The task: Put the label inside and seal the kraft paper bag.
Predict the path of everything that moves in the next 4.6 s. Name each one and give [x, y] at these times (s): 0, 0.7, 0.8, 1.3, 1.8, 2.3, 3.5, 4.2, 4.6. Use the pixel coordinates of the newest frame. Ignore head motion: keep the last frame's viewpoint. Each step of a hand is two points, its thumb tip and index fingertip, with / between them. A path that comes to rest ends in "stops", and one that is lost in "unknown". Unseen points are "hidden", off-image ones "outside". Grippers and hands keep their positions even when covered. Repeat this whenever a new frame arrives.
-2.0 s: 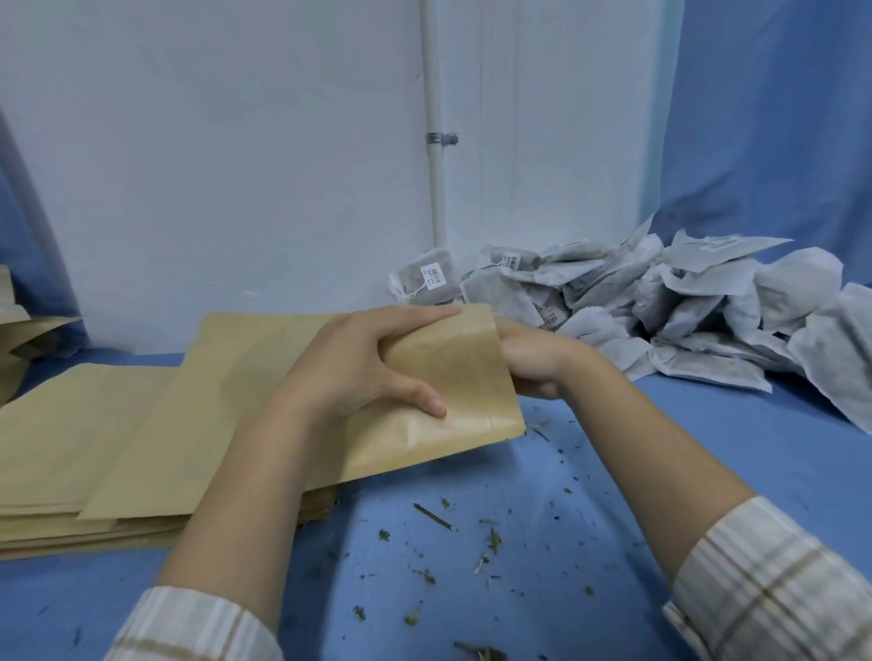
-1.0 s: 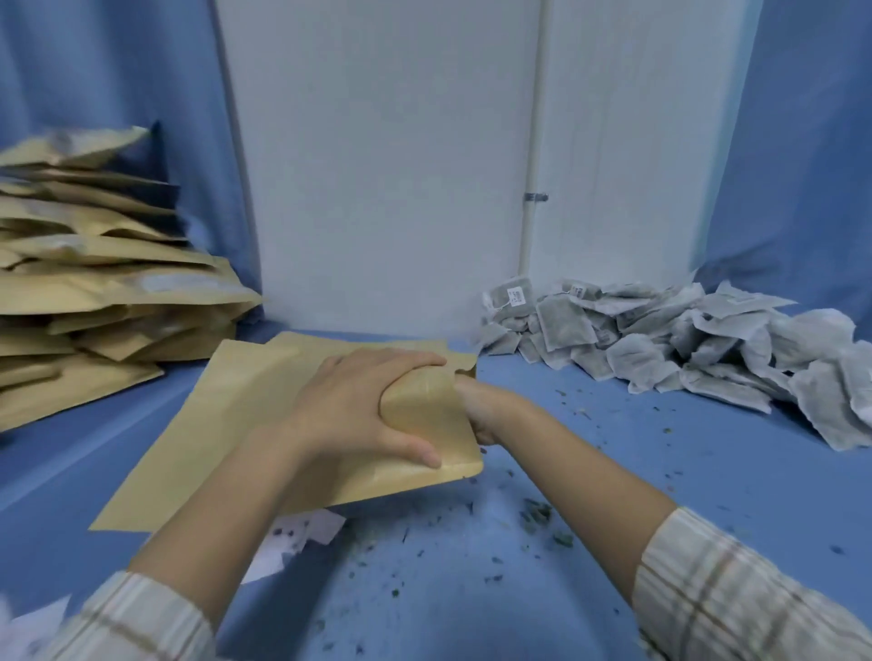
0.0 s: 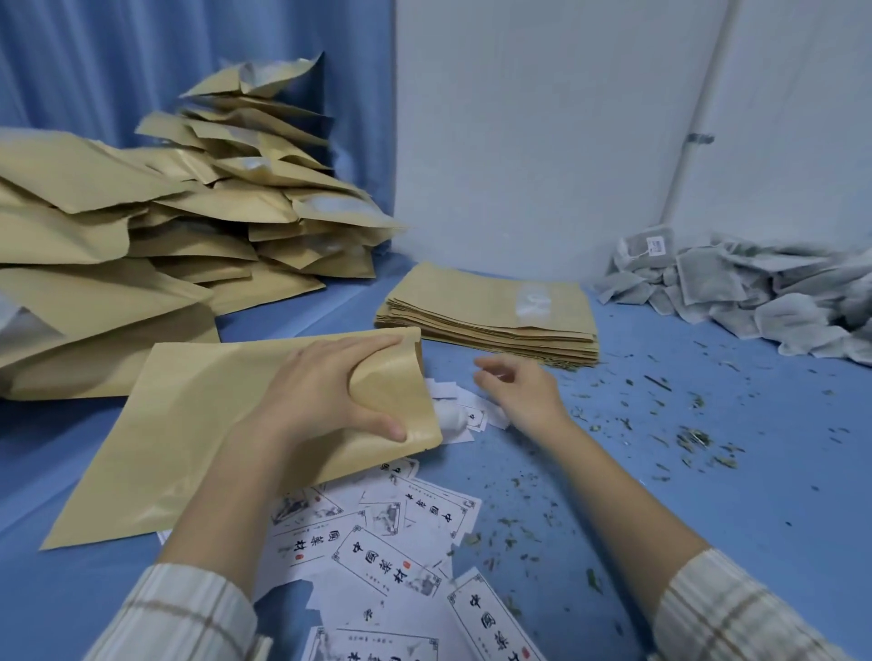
kraft paper bag with window: [245, 425] [258, 427] [259, 426] [261, 429] [300, 403] [387, 257] [518, 231] [511, 279] [516, 296]
small white printed label: hidden [480, 385] [487, 377] [461, 415] [421, 330] hidden hidden hidden hidden
small white packet: [448, 416] [448, 416] [448, 416] [449, 431] [435, 345] hidden hidden hidden hidden
left hand: [408, 439]/[406, 334] [415, 450]/[412, 342] [414, 450]/[413, 342] [404, 444]/[410, 334] [388, 395]/[418, 304] [422, 18]/[435, 51] [464, 128]/[489, 152] [449, 116]/[460, 143] [429, 141]/[435, 170]
right hand: [478, 370]/[468, 363] [490, 395]/[497, 385] [499, 384]/[497, 381] [443, 446]/[426, 425] [429, 332]/[405, 333] [395, 223]/[383, 213] [512, 201]/[490, 205] [593, 164]/[614, 156] [602, 141]/[630, 145]

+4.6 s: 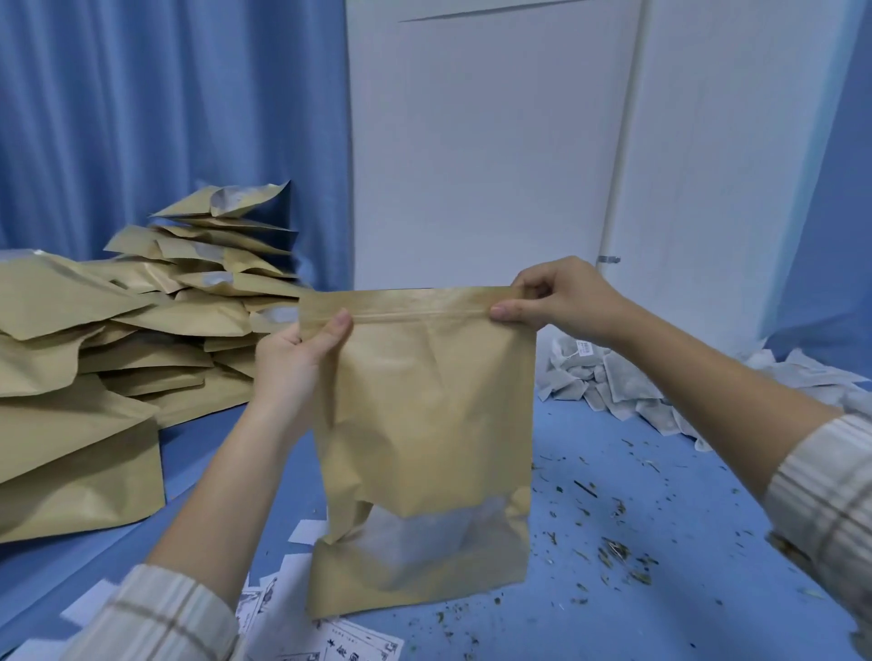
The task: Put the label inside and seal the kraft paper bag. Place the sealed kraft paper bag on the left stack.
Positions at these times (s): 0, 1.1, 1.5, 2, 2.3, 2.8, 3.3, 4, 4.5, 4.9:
kraft paper bag with window: [422, 443] [442, 447] [437, 453] [448, 454] [443, 458] [413, 446] [408, 448] [380, 453] [128, 299] outside
left hand: [349, 311]/[351, 339] [357, 308]/[351, 328] [353, 307]/[356, 321] [369, 312]/[365, 334] [363, 313]/[362, 335] [327, 310]/[326, 324] [322, 326]/[324, 340] [323, 445]/[337, 460] [76, 368]/[146, 366] [0, 318]/[76, 328]
right hand: [487, 314]/[509, 317] [381, 321]/[390, 317] [356, 324]/[372, 314] [379, 340]/[416, 327] [404, 337]/[431, 326] [445, 329]/[473, 323] [489, 324]/[521, 328] [440, 451]/[428, 447] [200, 331]/[194, 318] [17, 240]/[34, 268]

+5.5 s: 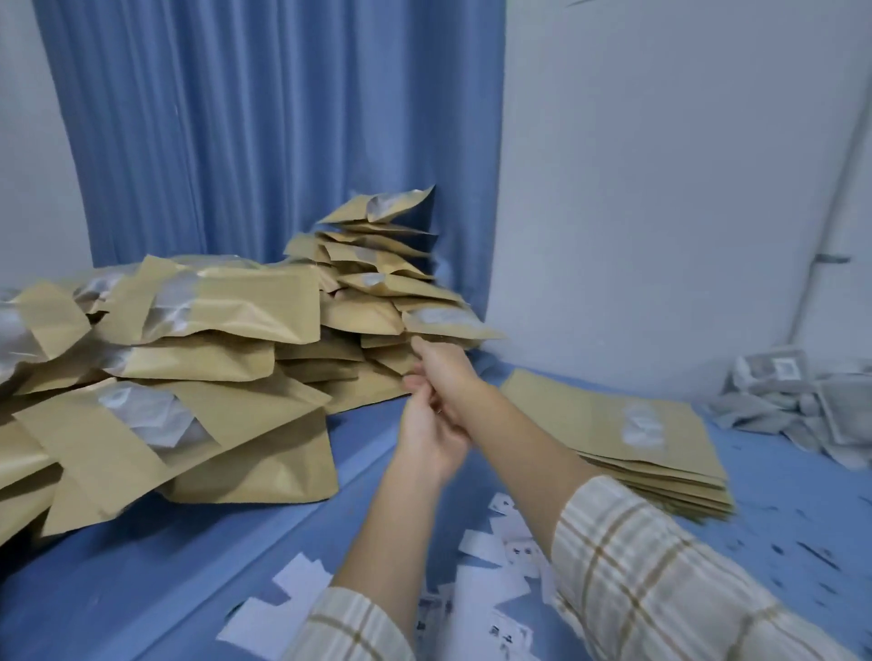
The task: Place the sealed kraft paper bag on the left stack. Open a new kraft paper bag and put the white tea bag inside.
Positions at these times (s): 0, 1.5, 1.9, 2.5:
kraft paper bag with window: [620, 425] [552, 342] [611, 373] [564, 500]
left hand: [435, 375]/[460, 365] [533, 403]/[534, 381] [513, 450]/[551, 376] [707, 514]/[670, 502]
right hand: [411, 339]/[409, 363] [597, 408]/[580, 395] [708, 358]/[692, 365] [661, 520]/[664, 520]

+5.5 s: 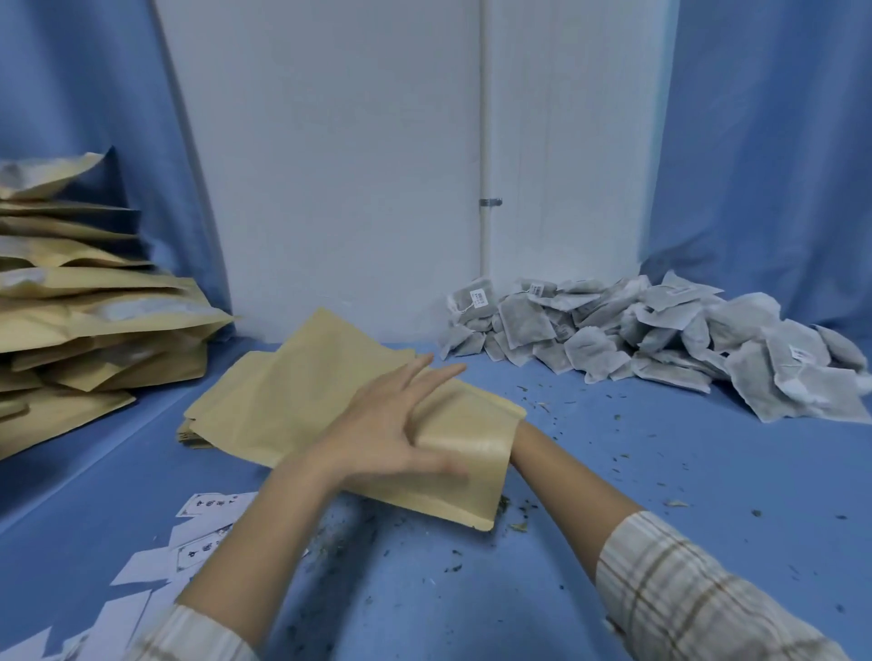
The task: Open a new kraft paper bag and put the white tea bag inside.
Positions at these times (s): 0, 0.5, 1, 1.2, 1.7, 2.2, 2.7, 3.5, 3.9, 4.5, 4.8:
kraft paper bag with window: [361, 416] [436, 380] [449, 377] [443, 378] [439, 376] [480, 365] [461, 367] [484, 363] [444, 370] [478, 366] [466, 369]
white tea bag: [679, 292] [679, 292] [679, 292] [679, 292] [679, 292] [679, 292] [679, 292] [679, 292] [565, 401] hidden hidden
left hand: [469, 472]/[474, 364] [521, 418]/[513, 341] [534, 391]/[516, 337] [531, 389]/[511, 335] [521, 385]/[504, 328] [552, 398]/[546, 335] [543, 389]/[528, 327] [550, 390]/[544, 329] [523, 382]/[507, 326] [551, 397]/[546, 335] [545, 390]/[533, 330]
right hand: [459, 407]/[457, 411] [545, 368]/[531, 370] [597, 369]/[597, 359] [589, 364]/[601, 370] [603, 341]/[604, 328] [553, 366]/[547, 356] [637, 333]/[650, 333] [562, 362]/[548, 357] [557, 394]/[591, 394] [557, 359]/[549, 354] [623, 342]/[637, 344]

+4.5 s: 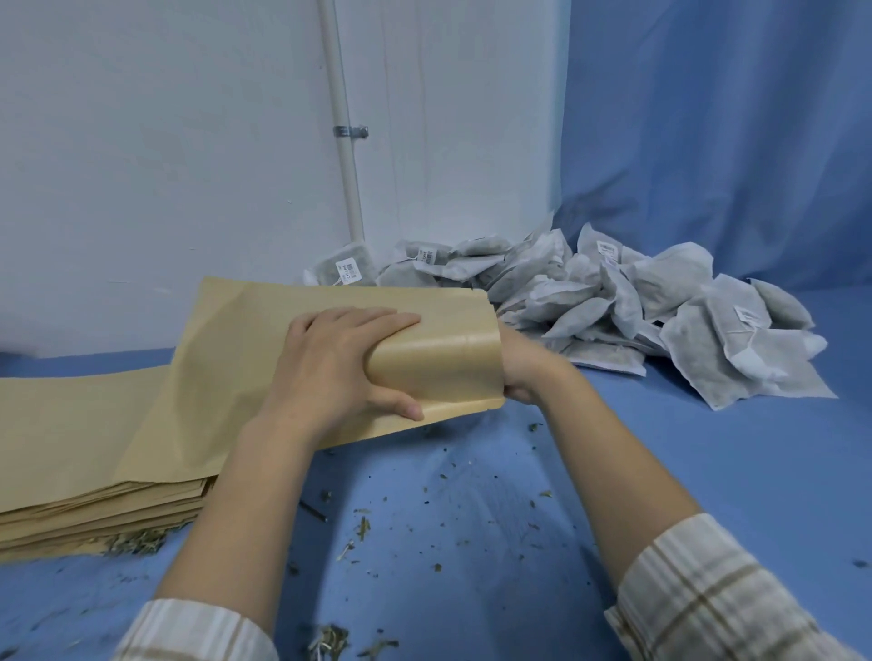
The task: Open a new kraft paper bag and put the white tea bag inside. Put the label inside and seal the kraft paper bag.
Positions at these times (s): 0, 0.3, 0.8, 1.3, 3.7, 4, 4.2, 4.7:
kraft paper bag with window: [307, 375] [289, 382] [266, 388] [335, 385] [349, 380] [70, 511] hidden hidden
white tea bag: [559, 293] [559, 293] [508, 283] hidden hidden hidden hidden hidden
left hand: [428, 414]/[421, 314] [421, 402]/[402, 308] [406, 389]/[375, 301] [444, 419]/[440, 326] [483, 450]/[515, 311] [342, 599]/[387, 307] outside unknown
right hand: [442, 349]/[429, 343] [536, 316]/[554, 317] [541, 274]/[559, 274] [461, 360]/[455, 364] unknown

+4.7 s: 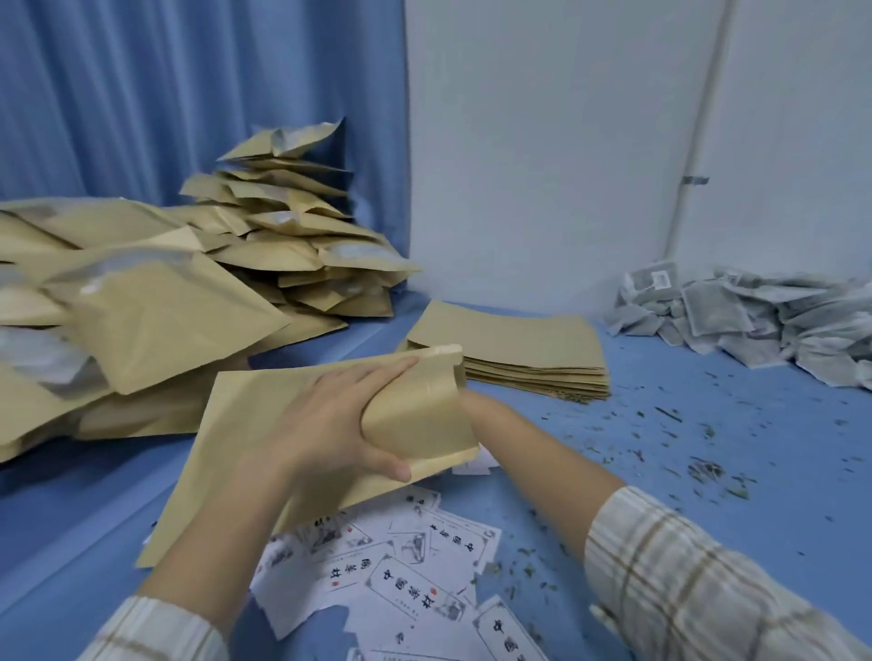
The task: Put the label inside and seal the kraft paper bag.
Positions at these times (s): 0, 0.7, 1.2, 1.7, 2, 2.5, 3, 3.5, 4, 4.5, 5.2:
kraft paper bag with window: [307, 443] [277, 456] [278, 455] [274, 447] [339, 432] [404, 364] [471, 265] [522, 314] [508, 347] [502, 360] [534, 354]
small white printed label: hidden [478, 436] [492, 410] [480, 374] hidden hidden hidden hidden hidden hidden hidden
blank white paper slip: hidden [477, 443] [520, 443] [528, 451] [528, 451] [528, 451] [528, 451] hidden hidden hidden hidden
left hand: [410, 484]/[422, 354] [383, 490]/[401, 376] [387, 486]/[399, 375] [382, 476]/[401, 365] [383, 461]/[407, 355] [444, 372]/[443, 256] [444, 181]/[455, 161] [457, 187]/[477, 184] [457, 209]/[463, 224] [443, 206]/[439, 213] [452, 198]/[449, 213]
right hand: [418, 402]/[423, 406] [489, 450]/[493, 434] [507, 402]/[496, 409] [507, 371]/[498, 375] [448, 382]/[436, 375] [479, 341]/[475, 342] [506, 112]/[527, 185] [557, 200]/[633, 164] [561, 207]/[576, 211] [543, 209]/[534, 154] [474, 211]/[495, 218]

